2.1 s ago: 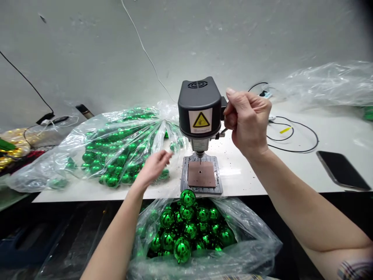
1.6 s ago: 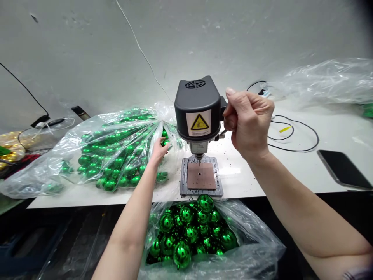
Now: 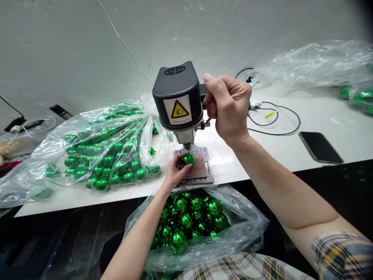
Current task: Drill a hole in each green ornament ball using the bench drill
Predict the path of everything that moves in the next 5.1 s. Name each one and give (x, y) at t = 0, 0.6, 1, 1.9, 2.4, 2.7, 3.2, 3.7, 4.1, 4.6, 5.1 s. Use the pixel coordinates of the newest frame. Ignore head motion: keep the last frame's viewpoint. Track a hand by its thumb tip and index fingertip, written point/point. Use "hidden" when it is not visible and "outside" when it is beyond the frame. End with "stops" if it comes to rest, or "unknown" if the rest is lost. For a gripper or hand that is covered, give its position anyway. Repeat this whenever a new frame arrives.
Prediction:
drill feed lever: (209, 119) (208, 121) (206, 124) (208, 123) (203, 118) (203, 116) (205, 119) (207, 119) (208, 118) (205, 124) (208, 130)
green ornament ball: hidden hidden hidden hidden hidden hidden (164, 154) (187, 160) (190, 161) stops
left hand: (192, 164)/(186, 155) (196, 165)/(186, 157) (196, 165)/(186, 158) (195, 165)/(183, 158) (160, 139)/(160, 138) unknown
right hand: (210, 68)/(207, 105) (206, 73)/(207, 110) (207, 108)/(211, 137) (207, 88)/(209, 117) (199, 74)/(205, 101) (199, 74)/(204, 103) (201, 67)/(206, 101) (200, 65)/(207, 101) (201, 65)/(207, 102) (206, 105)/(211, 134) (205, 144)/(218, 160)

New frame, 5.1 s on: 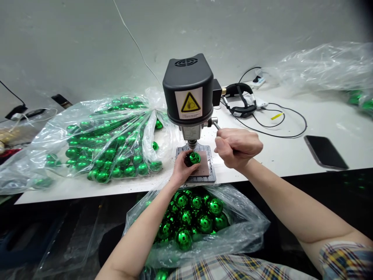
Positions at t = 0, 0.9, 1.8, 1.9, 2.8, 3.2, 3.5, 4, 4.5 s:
drill feed lever: (217, 127) (214, 114) (211, 107) (213, 108) (218, 115) stops
green ornament ball: hidden hidden (155, 124) (155, 125) (176, 160) (186, 159) (191, 158) (194, 156) (194, 157)
left hand: (200, 164)/(193, 152) (171, 165)/(170, 167) (164, 121)/(159, 117) (156, 122)/(154, 119) (172, 152)/(179, 155) (190, 160)/(185, 154) (197, 162)/(189, 151) (203, 159)/(194, 151) (201, 161)/(192, 151)
right hand: (214, 140)/(226, 158) (214, 65)/(217, 93) (213, 67)/(215, 91) (213, 66)/(215, 92) (220, 50)/(219, 94) (224, 43)/(219, 92) (217, 52)/(220, 94) (215, 62)/(220, 90) (217, 41)/(219, 89)

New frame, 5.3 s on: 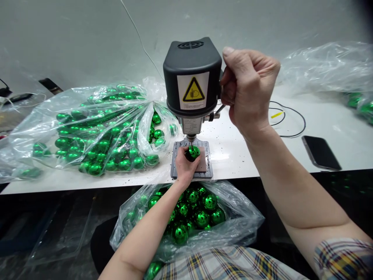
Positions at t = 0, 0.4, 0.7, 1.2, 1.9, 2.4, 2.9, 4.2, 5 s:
green ornament ball: (192, 152) (191, 151) (189, 151) (186, 151) (188, 150) (188, 151) (190, 153) (177, 193) (197, 234)
left hand: (199, 156)/(189, 149) (198, 155)/(188, 149) (195, 153)/(188, 144) (190, 153)/(185, 144) (192, 155)/(186, 144) (192, 155)/(187, 144) (197, 158)/(188, 148) (186, 174)/(180, 164) (165, 135)/(163, 128)
right hand: (223, 47)/(225, 86) (222, 45)/(226, 89) (221, 36)/(226, 80) (223, 31)/(227, 78) (233, 16)/(226, 78) (224, 39)/(226, 77) (224, 42)/(227, 82) (223, 46)/(223, 80) (225, 50)/(225, 83)

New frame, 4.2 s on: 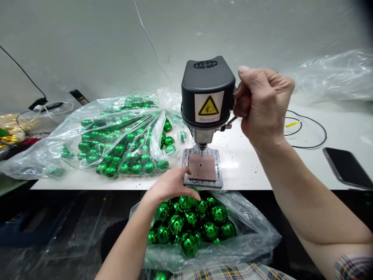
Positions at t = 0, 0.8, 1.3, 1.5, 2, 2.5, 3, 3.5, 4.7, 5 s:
drill feed lever: (232, 120) (236, 118) (235, 119) (236, 119) (237, 120) (238, 120) (238, 120) (237, 120) (232, 131) (233, 132)
green ornament ball: (188, 200) (208, 246) stops
green ornament ball: hidden (173, 138) (171, 139) (183, 149) (191, 155) (195, 156) (199, 158) (201, 160) stops
left hand: (197, 181)/(191, 171) (176, 141)/(174, 135) (166, 134)/(170, 136) (179, 145)/(180, 143) (188, 152)/(186, 147) (199, 161)/(193, 152) (201, 163)/(195, 151) (204, 166)/(198, 155) stops
right hand: (239, 66)/(239, 96) (240, 69)/(240, 99) (243, 60)/(238, 98) (246, 59)/(237, 97) (248, 58)/(238, 99) (244, 58)/(240, 100) (244, 60)/(240, 100) (242, 63)/(241, 101) (232, 137)/(244, 160) (229, 149)/(239, 166)

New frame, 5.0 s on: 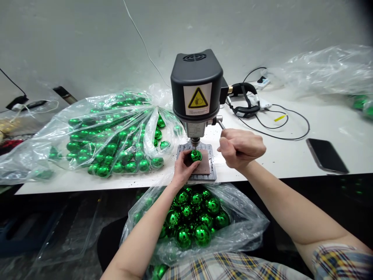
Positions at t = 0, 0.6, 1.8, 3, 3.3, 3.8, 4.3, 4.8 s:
drill feed lever: (221, 125) (224, 113) (224, 112) (226, 112) (225, 115) (221, 119) (220, 125) (222, 114)
green ornament ball: (196, 156) (187, 180) (203, 213) stops
green ornament ball: hidden hidden (150, 131) (195, 156) (195, 157) (195, 157) (195, 158) (191, 160)
left hand: (200, 161)/(192, 153) (191, 174)/(185, 166) (160, 134)/(151, 123) (200, 162)/(193, 150) (199, 162)/(192, 151) (202, 161)/(192, 153) (202, 161)/(192, 153) (198, 164)/(188, 157)
right hand: (219, 142)/(228, 158) (225, 55)/(227, 89) (224, 62)/(225, 93) (233, 41)/(228, 91) (230, 56)/(227, 98) (232, 82)/(227, 115) (220, 130)/(232, 150) (227, 65)/(226, 93)

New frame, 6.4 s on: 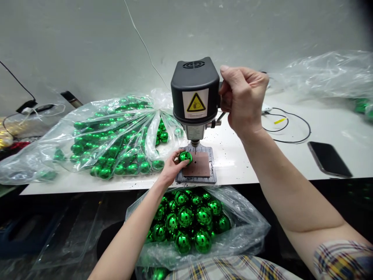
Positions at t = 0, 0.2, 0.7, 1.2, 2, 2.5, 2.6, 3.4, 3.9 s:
drill feed lever: (222, 115) (222, 115) (221, 116) (219, 118) (217, 126) (219, 129) (219, 123) (219, 113) (222, 112)
green ornament ball: (185, 158) (191, 157) (196, 159) (195, 159) (196, 159) (195, 160) (194, 160) (191, 190) (191, 190)
green ornament ball: hidden hidden hidden hidden hidden hidden hidden (162, 131) (172, 145)
left hand: (190, 161)/(185, 150) (195, 161)/(189, 150) (201, 163)/(194, 152) (202, 163)/(192, 154) (201, 163)/(193, 155) (201, 163)/(192, 155) (202, 163)/(192, 155) (167, 139)/(168, 133) (166, 141)/(169, 141)
right hand: (225, 57)/(222, 92) (224, 54)/(223, 92) (217, 61)/(224, 94) (221, 72)/(224, 104) (223, 118)/(226, 145) (217, 141)/(226, 159) (227, 108)/(226, 132) (219, 69)/(222, 94) (218, 63)/(223, 87)

